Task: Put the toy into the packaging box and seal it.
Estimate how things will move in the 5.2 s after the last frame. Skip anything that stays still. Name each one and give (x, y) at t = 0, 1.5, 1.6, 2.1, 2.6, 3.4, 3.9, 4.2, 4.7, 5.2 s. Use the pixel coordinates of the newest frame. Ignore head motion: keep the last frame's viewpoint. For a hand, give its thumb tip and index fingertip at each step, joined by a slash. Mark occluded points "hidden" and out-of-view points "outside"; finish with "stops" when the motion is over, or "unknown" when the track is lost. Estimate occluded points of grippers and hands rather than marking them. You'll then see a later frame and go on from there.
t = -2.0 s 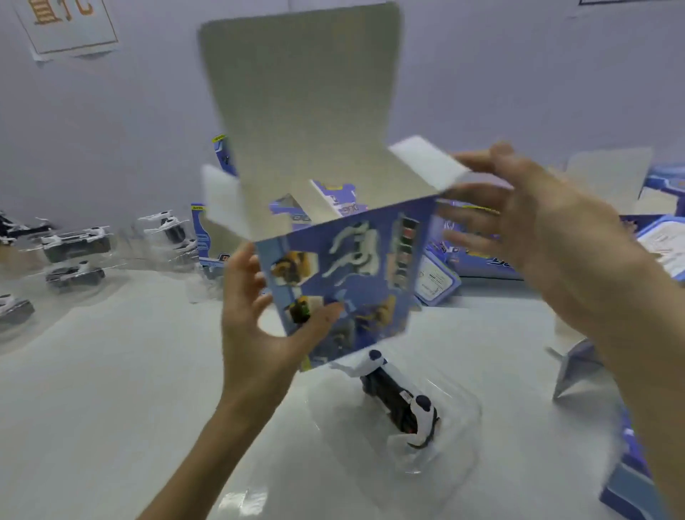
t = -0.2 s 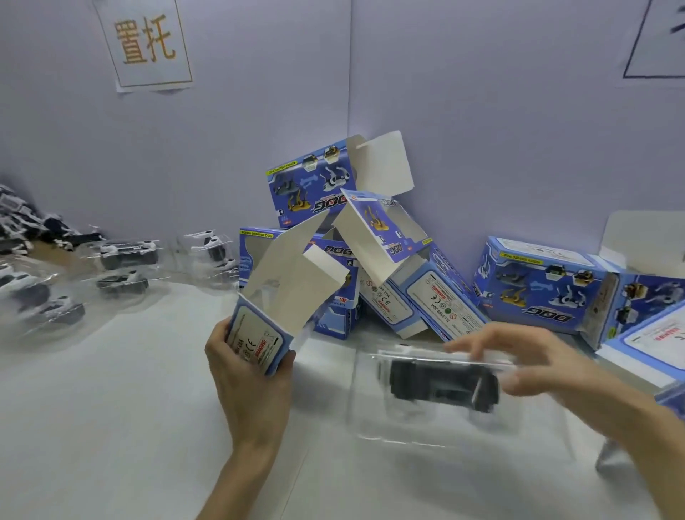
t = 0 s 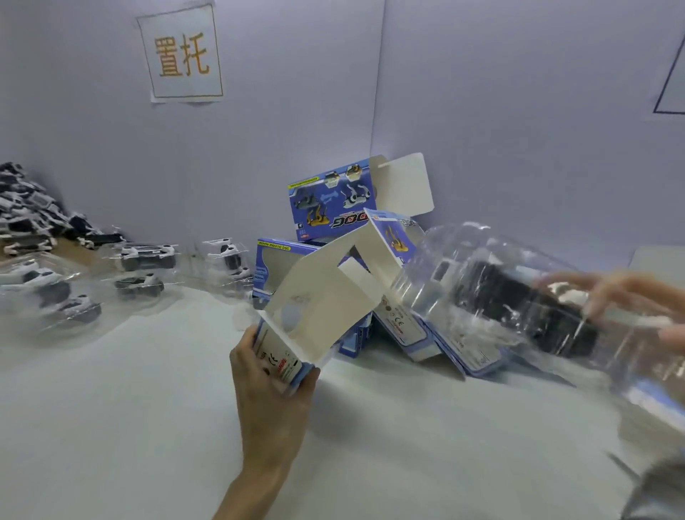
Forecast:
blue DOG toy box: hidden (374, 376) (383, 381) (473, 472) (476, 482) (515, 459) (498, 412) (493, 399) (528, 424) (550, 435)
robot dog in clear tray: hidden (364, 281) (353, 290) (438, 400) (407, 394) (480, 384) (465, 363) (465, 368) (480, 364) hidden

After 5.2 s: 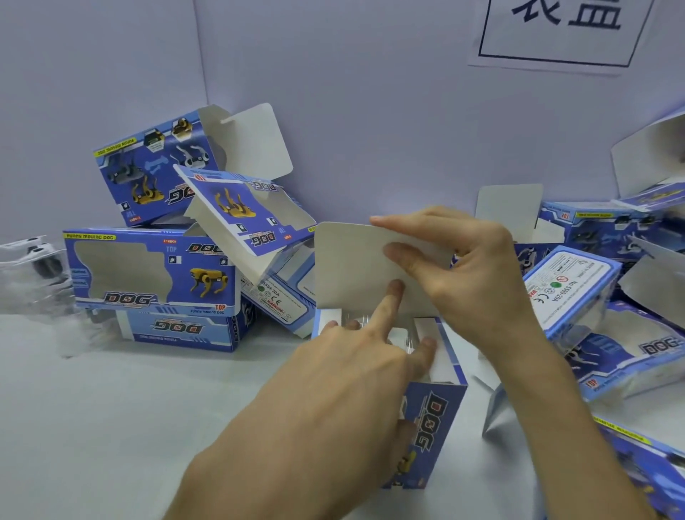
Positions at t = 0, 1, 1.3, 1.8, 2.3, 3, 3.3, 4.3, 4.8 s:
blue DOG toy box: (407, 397) (400, 394) (399, 396) (414, 395) (413, 389) (439, 392) (428, 391) (390, 399) (384, 402)
left hand: (421, 403)/(449, 322) (437, 376)/(453, 295) (433, 385)/(450, 304) (447, 416)/(451, 324) (349, 496)/(375, 400) (453, 452)/(468, 396) (444, 406)/(472, 328) (399, 351)/(424, 333) (354, 362)/(387, 343)
right hand: (386, 246)/(373, 217) (433, 204)/(388, 244) (409, 244)/(390, 242) (377, 274)/(375, 271) (370, 274)/(368, 260) (400, 276)/(388, 239) (423, 276)/(390, 253) (400, 313)/(363, 292) (399, 328)/(353, 315)

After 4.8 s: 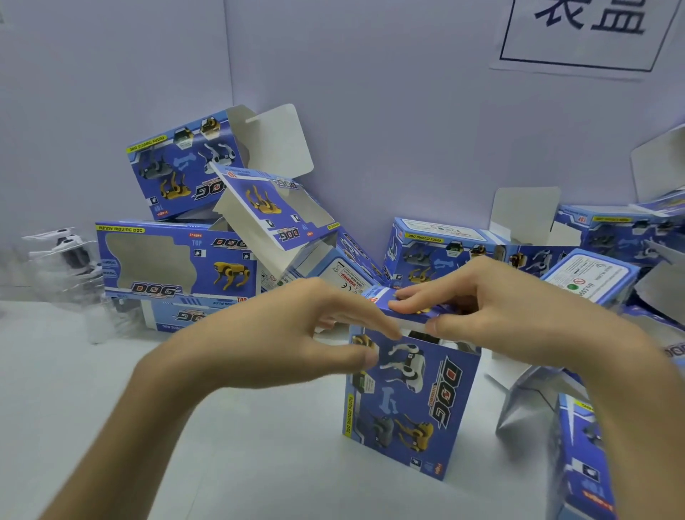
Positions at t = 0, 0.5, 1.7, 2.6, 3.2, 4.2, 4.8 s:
blue DOG toy box: (409, 391) (405, 392) (418, 367) (409, 368) stops
left hand: (382, 352)/(412, 335) (363, 332)/(386, 330) (478, 375)/(351, 273) (476, 375)/(354, 281) (474, 366)/(365, 277) (419, 342)/(388, 313) (424, 337)/(426, 324)
right hand: (422, 322)/(379, 308) (412, 330)/(372, 321) (414, 306)/(385, 288) (370, 294)/(391, 296) (398, 292)/(378, 299) (417, 311)/(407, 306) (420, 312)/(424, 313)

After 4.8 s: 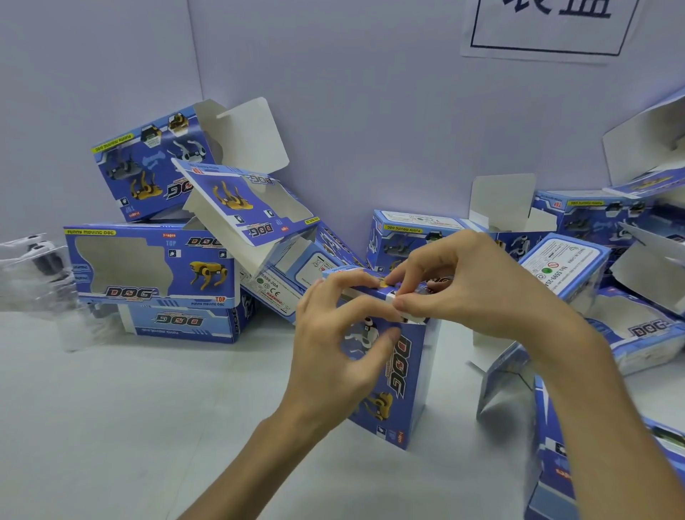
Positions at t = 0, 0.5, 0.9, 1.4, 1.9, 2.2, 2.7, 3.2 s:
blue DOG toy box: (385, 359) (376, 360) (380, 353) (376, 351) (382, 356) (370, 335) stops
left hand: (398, 327)/(399, 313) (343, 284)/(333, 261) (443, 364)/(333, 278) (438, 366)/(323, 279) (388, 331)/(342, 276) (333, 305)/(337, 275) (345, 312)/(350, 281) (343, 312)/(344, 282)
right hand: (392, 302)/(396, 302) (396, 305)/(399, 313) (380, 295)/(403, 308) (352, 317)/(336, 285) (368, 313)/(339, 292) (384, 286)/(380, 257) (390, 271)/(395, 253) (407, 270)/(394, 256)

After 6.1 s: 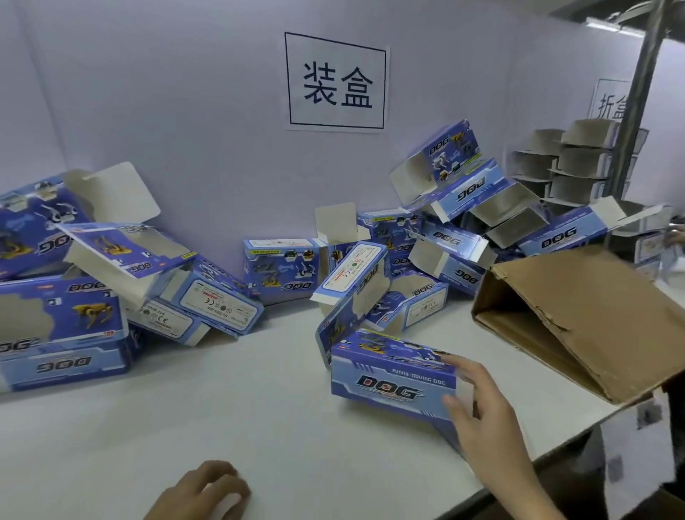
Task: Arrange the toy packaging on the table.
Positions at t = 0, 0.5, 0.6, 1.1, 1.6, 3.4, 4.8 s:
blue DOG toy box: (398, 375) (304, 410) (283, 418) (163, 463) (100, 422) hidden (225, 372)

